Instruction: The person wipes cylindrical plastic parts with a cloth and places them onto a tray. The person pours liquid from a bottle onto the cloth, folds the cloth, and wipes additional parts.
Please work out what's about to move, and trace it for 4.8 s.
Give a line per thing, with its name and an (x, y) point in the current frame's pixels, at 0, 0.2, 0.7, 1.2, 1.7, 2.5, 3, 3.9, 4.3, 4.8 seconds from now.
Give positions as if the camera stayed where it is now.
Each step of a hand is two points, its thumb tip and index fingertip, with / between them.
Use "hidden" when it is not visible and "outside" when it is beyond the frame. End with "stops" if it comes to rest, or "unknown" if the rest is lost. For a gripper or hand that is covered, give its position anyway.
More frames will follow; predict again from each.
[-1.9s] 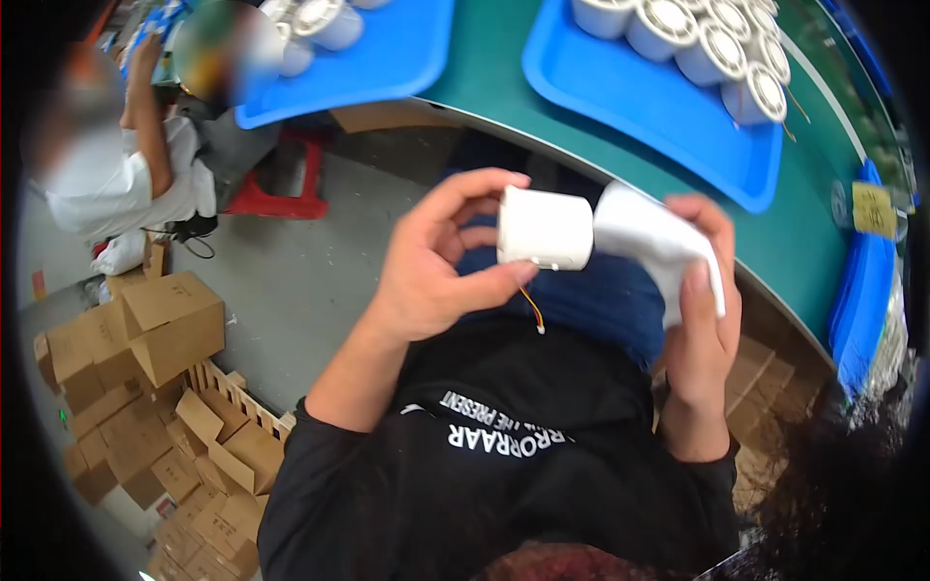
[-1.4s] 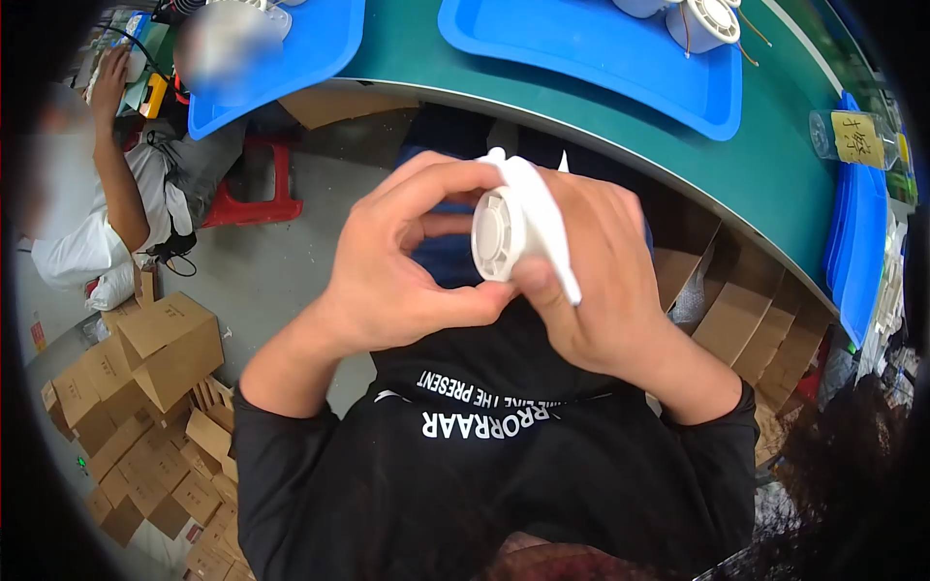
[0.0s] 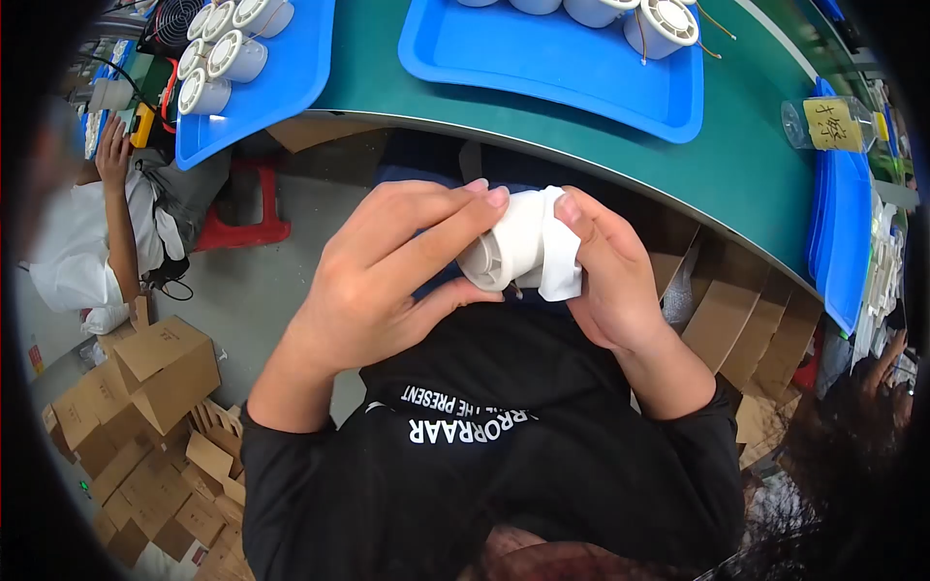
white cylindrical plastic part with wire: (506, 241) (549, 231) (538, 204) (535, 215) (550, 198) (464, 16) stops
white cylindrical plastic part with wire: (203, 93) (203, 93) (203, 93) (203, 93) (203, 93) (203, 93) (220, 94) (427, 334) (507, 381) (507, 203)
white wiping cloth: (558, 244) (592, 274) (585, 233) (604, 216) (699, 145) (674, 159) (669, 167) (482, 301) (488, 427) (661, 181)
left hand: (484, 285)/(501, 199) (515, 300)/(501, 147) (521, 272)/(499, 132) (486, 242)/(542, 154) (518, 223)/(533, 80) outside (232, 121)/(206, 79) (436, 354)/(439, 283) (481, 395)/(493, 316) (490, 283)/(456, 141)
right hand: (568, 190)/(531, 220) (569, 279)/(586, 240) (591, 214)/(577, 208) (605, 146)/(562, 160) (730, 170)/(677, 121) (732, 154)/(678, 142) (747, 158)/(699, 128) (454, 366)/(447, 267) (625, 237)/(466, 325) (722, 194)/(660, 154)

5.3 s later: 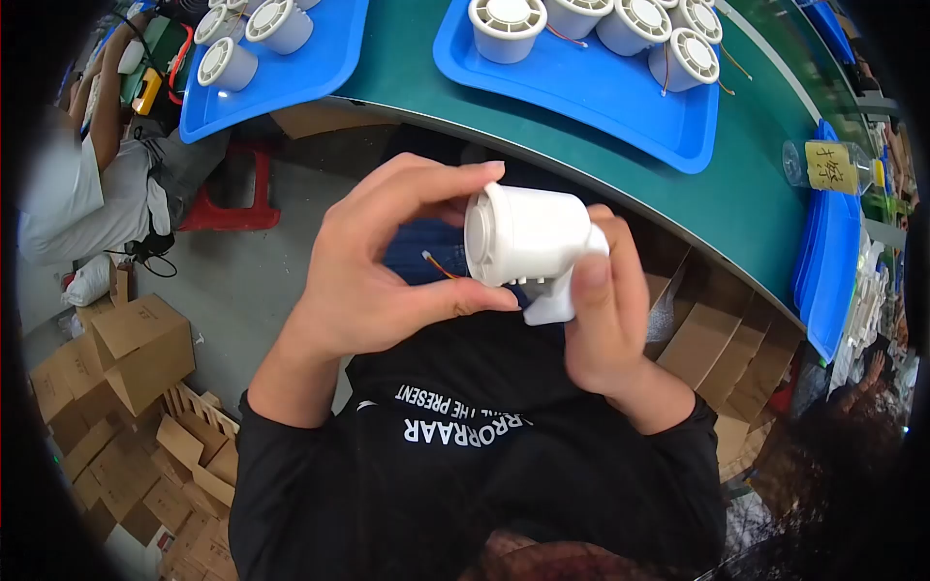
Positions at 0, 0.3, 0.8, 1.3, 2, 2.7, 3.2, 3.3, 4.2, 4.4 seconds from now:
white cylindrical plastic part with wire: (527, 234) (558, 229) (545, 224) (568, 264) (583, 228) (560, 94) (575, 50) stops
white cylindrical plastic part with wire: (227, 65) (227, 65) (227, 65) (227, 65) (227, 65) (227, 65) (227, 65) (275, 27) (490, 255) (497, 274)
white wiping cloth: (564, 288) (599, 271) (590, 271) (618, 316) (674, 245) (713, 188) (709, 184) (707, 183) (579, 313) (655, 293)
left hand: (500, 296)/(496, 172) (517, 283)/(536, 160) (509, 262)/(557, 174) (545, 288)/(553, 196) (548, 264)/(581, 150) (548, 122)/(587, 38) outside outside (474, 352)/(513, 221) (479, 380)/(513, 259)
right hand: (593, 246)/(551, 238) (621, 234)/(586, 238) (614, 210)/(579, 230) (570, 320)/(609, 288) (717, 230)/(665, 195) (762, 203)/(735, 167) (757, 190)/(724, 157) (753, 189)/(721, 157) (595, 290)/(568, 279) (701, 281)/(654, 254)

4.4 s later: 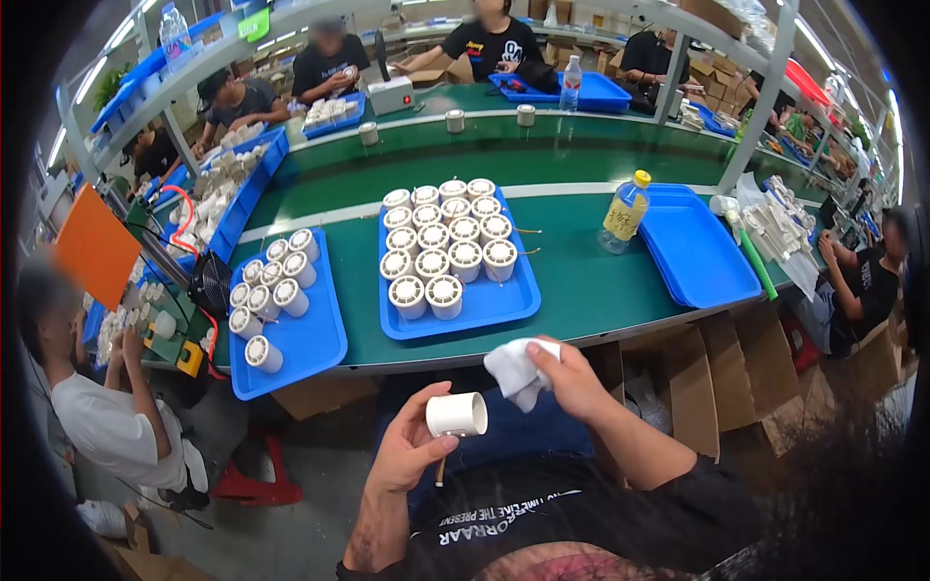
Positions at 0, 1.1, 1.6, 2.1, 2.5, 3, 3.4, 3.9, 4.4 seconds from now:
white cylindrical plastic part with wire: (456, 414) (431, 439) (477, 335) (504, 328) (473, 326) (471, 329) (491, 302) (495, 295) (479, 292)
white wiping cloth: (519, 369) (445, 462) (568, 299) (527, 339) (497, 327) (497, 310) (506, 297) (508, 286) (528, 285)
left hand: (458, 443)/(447, 389) (420, 458)/(418, 409) (480, 353)/(464, 294) (510, 343)/(477, 296) (468, 340)/(448, 287) (453, 325)/(470, 276) (480, 293)/(467, 262) (478, 287)/(469, 261) (468, 297)/(455, 254)
right hand: (529, 347)/(509, 356) (422, 386)/(399, 429) (586, 279)/(570, 287) (536, 327)/(522, 321) (502, 298)/(486, 310) (502, 281)/(487, 299) (496, 304)/(503, 286) (505, 287)/(511, 281) (538, 259)/(511, 261)

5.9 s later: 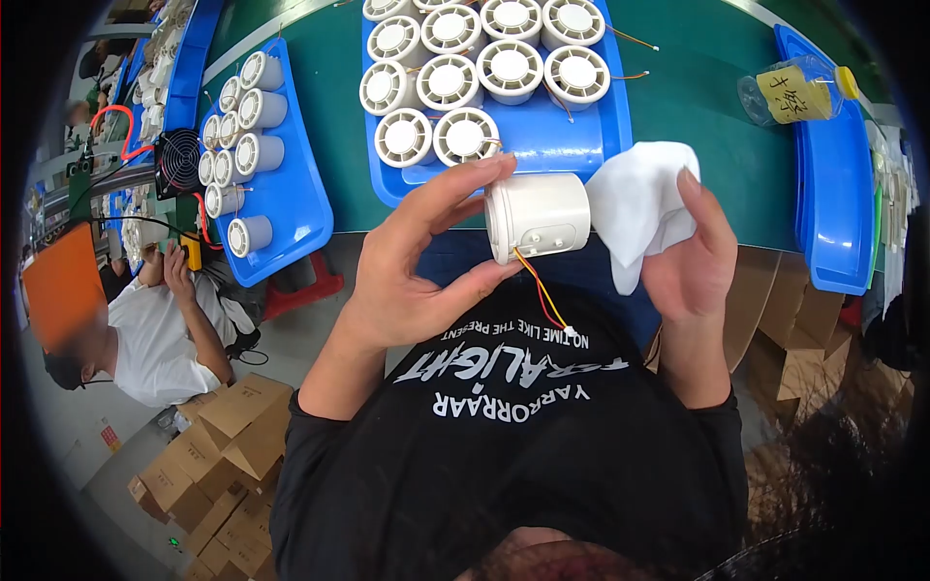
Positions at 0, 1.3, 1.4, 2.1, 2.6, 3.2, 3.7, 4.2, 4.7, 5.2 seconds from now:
white cylindrical plastic part with wire: (538, 216) (524, 134) stops
white cylindrical plastic part with wire: (248, 235) (244, 236) (248, 237) (446, 291) (447, 273) (498, 343) (512, 256) (502, 261) (527, 247) (548, 245)
white wiping cloth: (641, 206) (633, 173) (596, 166) (484, 304) (460, 306) (493, 402) (565, 349) (542, 289) (569, 284) (583, 301)
left hand: (510, 268)/(495, 165) (245, 232)/(213, 215) (247, 248)/(219, 231) (414, 340)/(408, 298) (439, 330)/(427, 238) (457, 392)/(460, 308) (490, 332)/(451, 210) (464, 294)/(485, 243) (506, 314)/(498, 208) (515, 311)/(508, 198)
right hand: (695, 172)/(642, 150) (671, 160)/(647, 141) (641, 147)/(614, 126) (473, 291)/(471, 288) (464, 342)/(458, 291) (558, 265)/(441, 303) (619, 348)/(541, 269) (563, 239)/(525, 254) (578, 272)/(561, 255) (576, 286)/(584, 252)

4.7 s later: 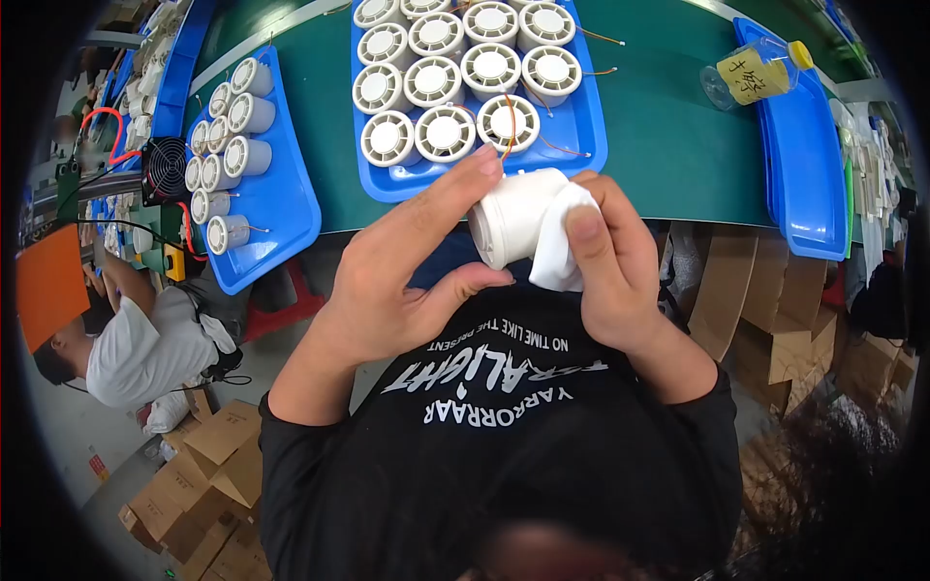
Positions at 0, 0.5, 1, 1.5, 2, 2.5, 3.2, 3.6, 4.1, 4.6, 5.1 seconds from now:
white cylindrical plastic part with wire: (516, 218) (536, 214) (555, 195) (577, 111) (568, 113) (554, 123) (554, 123) (554, 123) hidden hidden hidden
white wiping cloth: (561, 240) (576, 254) (667, 198) (740, 212) (792, 203) (882, 197) (393, 130) (504, 30) (344, 176) (493, 144) (494, 262)
blue plastic tray: (801, 148) (801, 148) (801, 148) (801, 148) (805, 144) (844, 108) (499, 25) outside (511, 53) (501, 94) (501, 94)
left hand: (502, 277)/(492, 169) (512, 271)/(499, 164) (537, 234)/(551, 138) (582, 131)/(610, 74) (579, 182)/(604, 118) (480, 234)/(483, 185) (433, 266)/(425, 221) (450, 213)/(450, 166) (441, 222)/(482, 223) (383, 159)/(488, 190) (459, 295)/(465, 269)
right hand: (569, 223)/(550, 217) (568, 236)/(572, 211) (723, 162)/(673, 145) (754, 199)/(743, 190) (783, 195)/(799, 203) (876, 185)/(878, 194) (396, 145)/(436, 127) (457, 16)/(506, 21) (324, 161)/(385, 136) (544, 110)/(504, 112) (574, 217)/(546, 192)

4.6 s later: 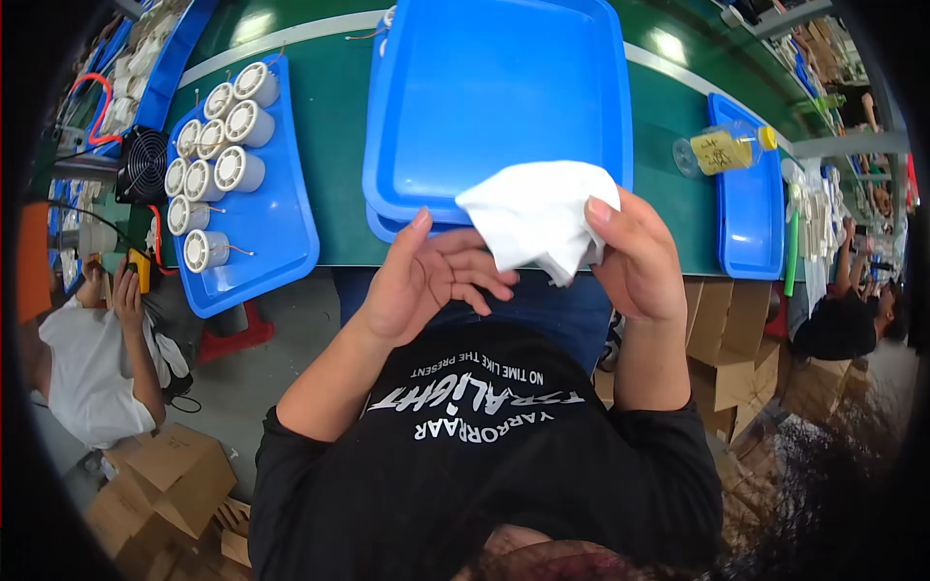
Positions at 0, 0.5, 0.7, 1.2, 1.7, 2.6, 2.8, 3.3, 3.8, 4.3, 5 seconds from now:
white wiping cloth: (541, 215) (520, 312) (521, 334) (505, 383) (520, 384) (494, 339) (490, 340) (512, 314) (521, 371) (533, 400) (533, 338)
left hand: (419, 207)/(505, 246) (488, 340)/(490, 317) (482, 353)/(490, 331) (480, 383)/(500, 343) (509, 425)/(527, 362) (439, 319)/(495, 305) (468, 342)/(489, 306) (461, 328)/(479, 292) (437, 384)/(462, 403) (495, 383)/(527, 317) (524, 341)/(526, 289)
right hand: (593, 198)/(547, 187) (590, 278)/(561, 254) (565, 338)/(550, 290) (553, 386)/(552, 369) (555, 348)/(550, 339) (558, 298)/(478, 331) (559, 317)/(501, 305) (555, 326)/(545, 303) (575, 377)/(579, 390) (569, 377)/(559, 390) (542, 350)/(532, 322)

